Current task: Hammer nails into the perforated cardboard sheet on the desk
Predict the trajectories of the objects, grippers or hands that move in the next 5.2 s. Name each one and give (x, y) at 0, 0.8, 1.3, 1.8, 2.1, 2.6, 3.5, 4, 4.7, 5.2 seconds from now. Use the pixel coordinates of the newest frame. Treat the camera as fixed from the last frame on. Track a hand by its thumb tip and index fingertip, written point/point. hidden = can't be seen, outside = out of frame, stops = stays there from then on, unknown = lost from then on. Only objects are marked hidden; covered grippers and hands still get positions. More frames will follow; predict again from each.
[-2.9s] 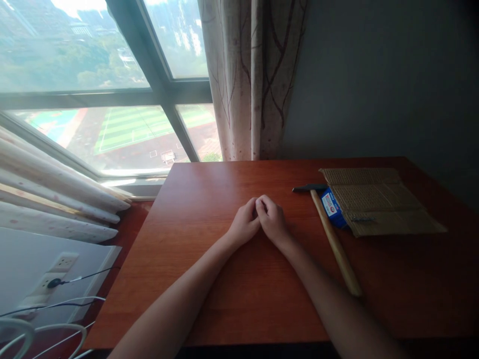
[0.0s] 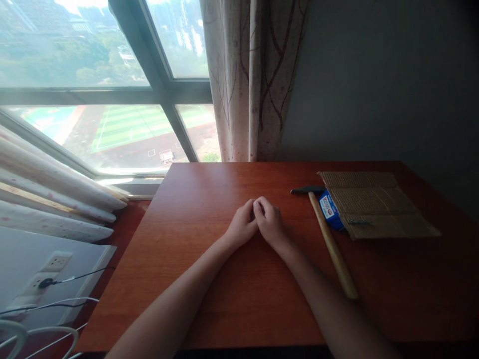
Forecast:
left hand: (262, 215)/(261, 213) (262, 215)/(260, 214) (262, 215)/(260, 214) (262, 216)/(261, 213) (262, 216)/(261, 214) (262, 215)/(261, 213) (261, 214)/(260, 213) (262, 215)/(259, 213) (262, 217)/(258, 214) (260, 225)/(271, 216)
right hand: (256, 203)/(256, 212) (256, 204)/(255, 212) (256, 204)/(256, 213) (256, 203)/(256, 213) (256, 204)/(256, 212) (256, 203)/(256, 213) (255, 204)/(255, 211) (253, 204)/(252, 211) (253, 206)/(251, 210) (323, 258)/(311, 254)

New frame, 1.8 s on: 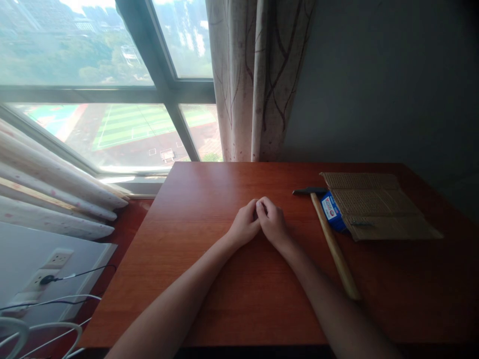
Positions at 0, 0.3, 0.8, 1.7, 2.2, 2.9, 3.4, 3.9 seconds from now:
left hand: (264, 215)/(263, 213) (264, 215)/(263, 214) (264, 215)/(263, 213) (264, 214)/(263, 213) (264, 215)/(262, 213) (264, 217)/(260, 214) (262, 225)/(273, 216) (266, 226)/(277, 220)
right hand: (258, 203)/(258, 213) (258, 203)/(258, 212) (258, 203)/(258, 213) (257, 204)/(257, 211) (255, 204)/(255, 210) (256, 205)/(253, 210) (326, 258)/(314, 253) unknown

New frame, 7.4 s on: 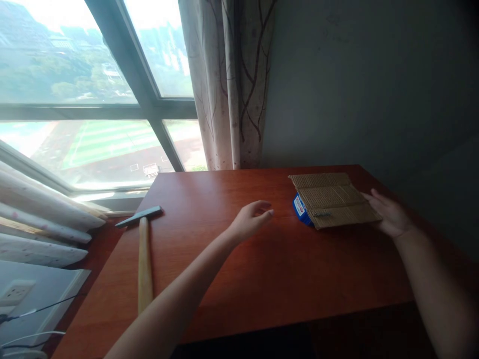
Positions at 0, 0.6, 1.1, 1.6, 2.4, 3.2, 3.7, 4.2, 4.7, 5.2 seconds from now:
perforated cardboard sheet: (333, 199) (257, 203) (231, 201) (233, 193) stops
steel nail: hidden hidden hidden hidden (202, 209) (184, 203) (178, 229) (177, 233) stops
steel nail: hidden hidden hidden hidden hidden hidden hidden hidden (205, 207) (174, 209)
left hand: (276, 214)/(275, 205) (232, 199)/(235, 197) (204, 196)/(208, 196) (204, 207)/(208, 205) (204, 211)/(204, 212) (184, 197)/(183, 198) (180, 228)/(180, 230) (184, 212)/(186, 211) (204, 206)/(206, 206) (174, 210)/(174, 208)
right hand: (371, 187)/(353, 199) (285, 198)/(274, 197) (253, 189)/(252, 175) (218, 196)/(214, 190) (214, 198)/(209, 194) (215, 197)/(208, 194) stops

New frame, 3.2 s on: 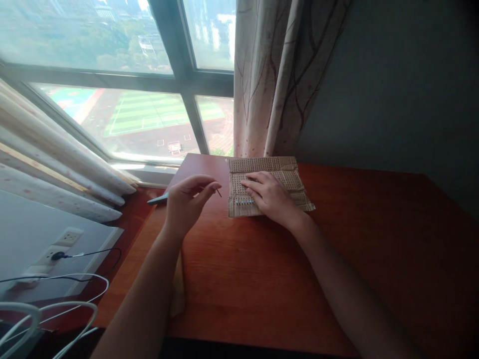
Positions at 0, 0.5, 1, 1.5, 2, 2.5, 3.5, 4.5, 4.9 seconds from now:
steel nail: (219, 192) (204, 215) (207, 223) stops
steel nail: hidden hidden hidden (238, 199) (205, 195) (197, 220) hidden hidden hidden
steel nail: hidden hidden hidden hidden hidden hidden (241, 198) (208, 199) (203, 214)
left hand: (218, 184)/(216, 185) (206, 214)/(206, 215) (217, 202)/(217, 199) (237, 198)/(239, 198) (205, 197)/(204, 194) (201, 217)/(200, 215) (239, 196)/(240, 195) (209, 201)/(208, 198) (206, 213)/(205, 211)

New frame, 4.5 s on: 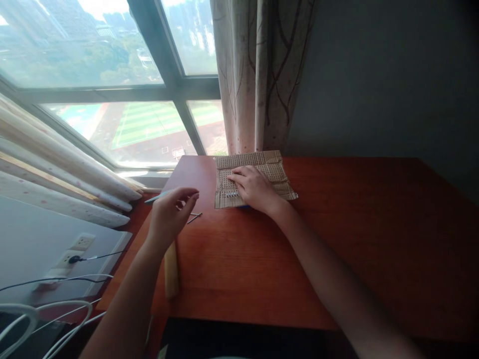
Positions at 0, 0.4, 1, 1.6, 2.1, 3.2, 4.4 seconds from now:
steel nail: (198, 195) (196, 210) hidden hidden hidden hidden hidden
steel nail: hidden hidden (229, 195) (211, 181) (191, 213) hidden hidden
steel nail: hidden hidden hidden hidden hidden (230, 191) (197, 199)
left hand: (198, 197)/(198, 194) (198, 209)/(198, 207) (228, 197)/(229, 195) (207, 175)/(205, 177) (191, 214)/(190, 214) (229, 191)/(230, 192) (197, 199)/(198, 197)

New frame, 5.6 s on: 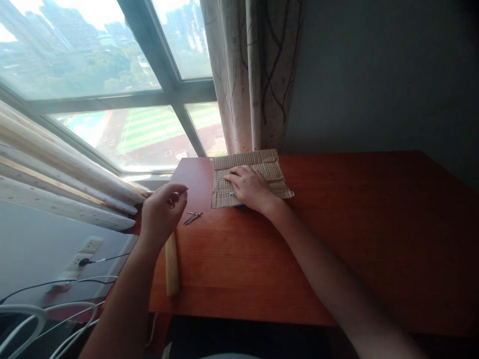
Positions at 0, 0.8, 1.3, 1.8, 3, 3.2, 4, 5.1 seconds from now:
wooden-handled hammer: (171, 246) (171, 246) (171, 246) (171, 248) (162, 254) (161, 259) stops
steel nail: (186, 191) (193, 202) (183, 202) hidden (176, 201) (177, 203) (187, 210) hidden
left hand: (187, 195)/(187, 192) (192, 203)/(195, 201) (184, 203)/(185, 199) (175, 210)/(173, 202) (174, 206)/(174, 203) (176, 207)/(174, 204) (179, 213)/(178, 212) (229, 196)/(232, 196)

